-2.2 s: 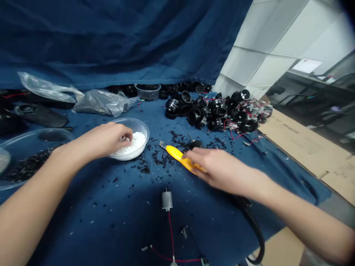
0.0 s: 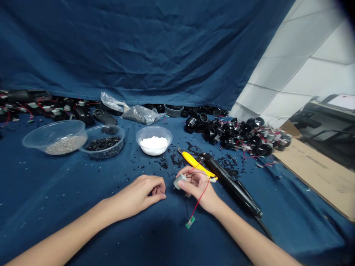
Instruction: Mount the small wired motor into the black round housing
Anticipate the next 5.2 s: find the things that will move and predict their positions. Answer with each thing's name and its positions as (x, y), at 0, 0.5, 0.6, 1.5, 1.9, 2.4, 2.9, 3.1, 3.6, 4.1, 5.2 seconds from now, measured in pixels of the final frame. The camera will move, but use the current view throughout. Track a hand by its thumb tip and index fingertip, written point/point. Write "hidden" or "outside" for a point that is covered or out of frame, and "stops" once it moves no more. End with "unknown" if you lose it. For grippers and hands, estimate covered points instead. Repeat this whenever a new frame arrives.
small silver motor with wires: (180, 182) (173, 188) (171, 190) (169, 193) (169, 193) (167, 194) (167, 194) (165, 194) (167, 194) (168, 193) (171, 187)
left hand: (166, 196)/(161, 198) (164, 200)/(162, 202) (164, 200)/(162, 202) (162, 199)/(164, 196) (163, 200)/(169, 191) (163, 200)/(165, 192) (159, 200)/(165, 192) (157, 198)/(163, 192) (160, 200)/(165, 194) (161, 198)/(168, 192) (164, 191)/(171, 178)
right hand: (175, 184)/(178, 180) (169, 195)/(169, 187) (168, 196)/(168, 187) (165, 200)/(166, 191) (164, 202)/(166, 193) (161, 202)/(162, 195) (161, 203)/(161, 195) (159, 202)/(160, 193) (161, 201)/(162, 196) (163, 200)/(163, 194) (167, 193)/(166, 186)

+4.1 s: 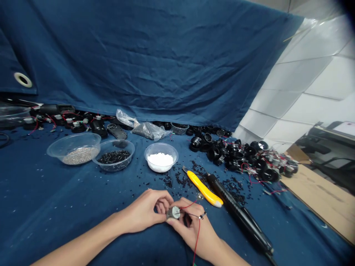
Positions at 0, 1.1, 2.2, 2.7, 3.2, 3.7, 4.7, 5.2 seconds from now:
left hand: (167, 218)/(174, 213) (170, 211)/(177, 197) (170, 214)/(177, 202) (167, 219)/(177, 208) (167, 220)/(176, 208) (168, 219)/(176, 208) (169, 218)/(177, 205) (167, 219)/(172, 211)
right hand: (169, 220)/(169, 214) (172, 213)/(172, 206) (172, 214)/(172, 207) (171, 220)/(172, 214) (170, 221)/(171, 215) (169, 222)/(170, 215) (167, 220)/(169, 215) (166, 219)/(168, 215)

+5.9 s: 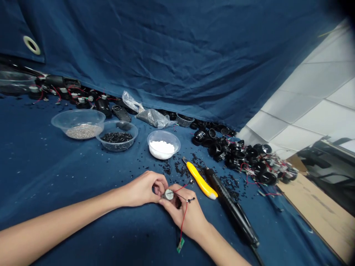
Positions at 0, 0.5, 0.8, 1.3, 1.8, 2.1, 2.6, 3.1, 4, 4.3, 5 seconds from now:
small silver motor with wires: (169, 194) (176, 194) (172, 194) (169, 194) (167, 190) (169, 188) hidden hidden hidden hidden (179, 183)
left hand: (162, 202)/(168, 195) (166, 204)/(169, 199) (165, 201)/(164, 199) (162, 197)/(166, 190) (162, 193)/(165, 188) (163, 192)/(167, 186) (164, 195)/(168, 188) (165, 194)/(168, 187) (169, 193)/(166, 188) (169, 193)/(166, 189) (173, 195)/(167, 191)
right hand: (161, 201)/(164, 201) (171, 200)/(170, 196) (170, 202)/(168, 193) (168, 200)/(170, 188) (172, 202)/(168, 189) (172, 203)/(170, 191) (174, 202)/(172, 201) (174, 202)/(172, 200) (172, 195)/(174, 196) (172, 195)/(173, 196) (180, 181)/(177, 194)

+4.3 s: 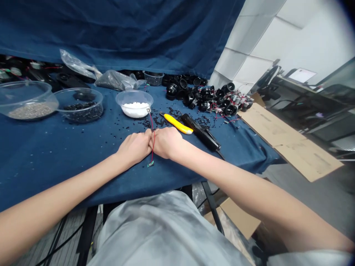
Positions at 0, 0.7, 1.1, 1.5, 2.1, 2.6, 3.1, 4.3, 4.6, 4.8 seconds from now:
small silver motor with wires: hidden (157, 130) (159, 128) (155, 129) (134, 111) (138, 121) (140, 130) stops
yellow utility knife: (177, 124) (177, 124) (177, 124) (177, 124) (179, 121) (175, 123) (160, 139) stops
tiny white plastic gear: hidden (152, 133) (154, 132) (150, 130) (142, 122) (134, 113) (140, 129) stops
left hand: (151, 140)/(149, 140) (154, 140)/(148, 139) (155, 137)/(151, 140) (152, 131)/(150, 133) (134, 109)/(135, 116) (143, 120)/(144, 121) (150, 140)/(146, 135) (157, 140)/(146, 137) stops
right hand: (153, 140)/(155, 142) (156, 127)/(158, 139) (160, 123)/(159, 137) (158, 123)/(156, 139) (166, 126)/(163, 122) (176, 127)/(175, 115) (160, 142)/(159, 139) (160, 141)/(163, 139) stops

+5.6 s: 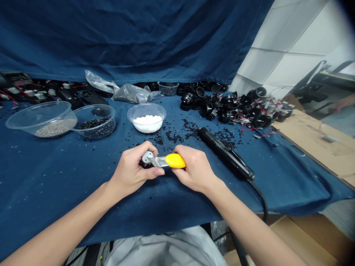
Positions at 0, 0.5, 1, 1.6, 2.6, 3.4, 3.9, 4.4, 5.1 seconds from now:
small silver motor with wires: (148, 157) (148, 157) (147, 158) (142, 155) (144, 163) (144, 157) (149, 150) (142, 150) (144, 141)
yellow utility knife: (174, 160) (174, 161) (173, 160) (180, 155) (175, 167) (188, 147) (193, 150) (196, 151) (198, 153)
tiny white plastic gear: (148, 156) (148, 156) (146, 157) (142, 154) (145, 162) (145, 156) (150, 139) (147, 140) (150, 131)
left hand: (169, 171)/(155, 162) (168, 171)/(154, 161) (167, 164)/(153, 162) (166, 163)/(147, 162) (168, 182)/(150, 169) (165, 169)/(150, 164) (155, 142)/(162, 136) (147, 139)/(158, 138) (147, 137)/(154, 139)
right hand: (175, 165)/(176, 164) (173, 164)/(176, 163) (174, 162)/(176, 163) (179, 160)/(179, 160) (173, 167)/(174, 167) (189, 150)/(190, 144) (184, 152)/(185, 139) (181, 155)/(181, 140) (208, 118)/(212, 111)

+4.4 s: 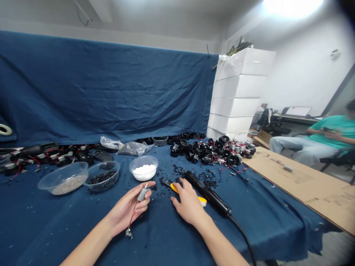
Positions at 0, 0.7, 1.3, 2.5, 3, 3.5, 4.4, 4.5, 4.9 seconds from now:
small silver motor with wires: (143, 194) (144, 187) (146, 188) (153, 197) (152, 197) (152, 194) (154, 197) (154, 196) (153, 192)
black round housing: hidden (193, 157) (185, 158) (162, 193) (163, 193) (162, 187) (163, 191) stops
tiny white plastic gear: (146, 186) (148, 179) (151, 181) (160, 194) hidden hidden hidden hidden hidden
left hand: (146, 186)/(153, 184) (147, 184)/(151, 185) (146, 183)/(147, 195) (156, 200)/(154, 197) (155, 199)/(152, 197) (156, 196)/(152, 194) (158, 200)/(154, 199) (158, 200)/(154, 198) (156, 194)/(153, 192)
right hand: (174, 198)/(173, 184) (194, 163)/(196, 156) (186, 159)/(189, 157) (159, 200)/(157, 188) (157, 202)/(155, 184) (161, 195)/(161, 176) (161, 191)/(160, 180) (163, 189)/(160, 180) (165, 190)/(162, 179)

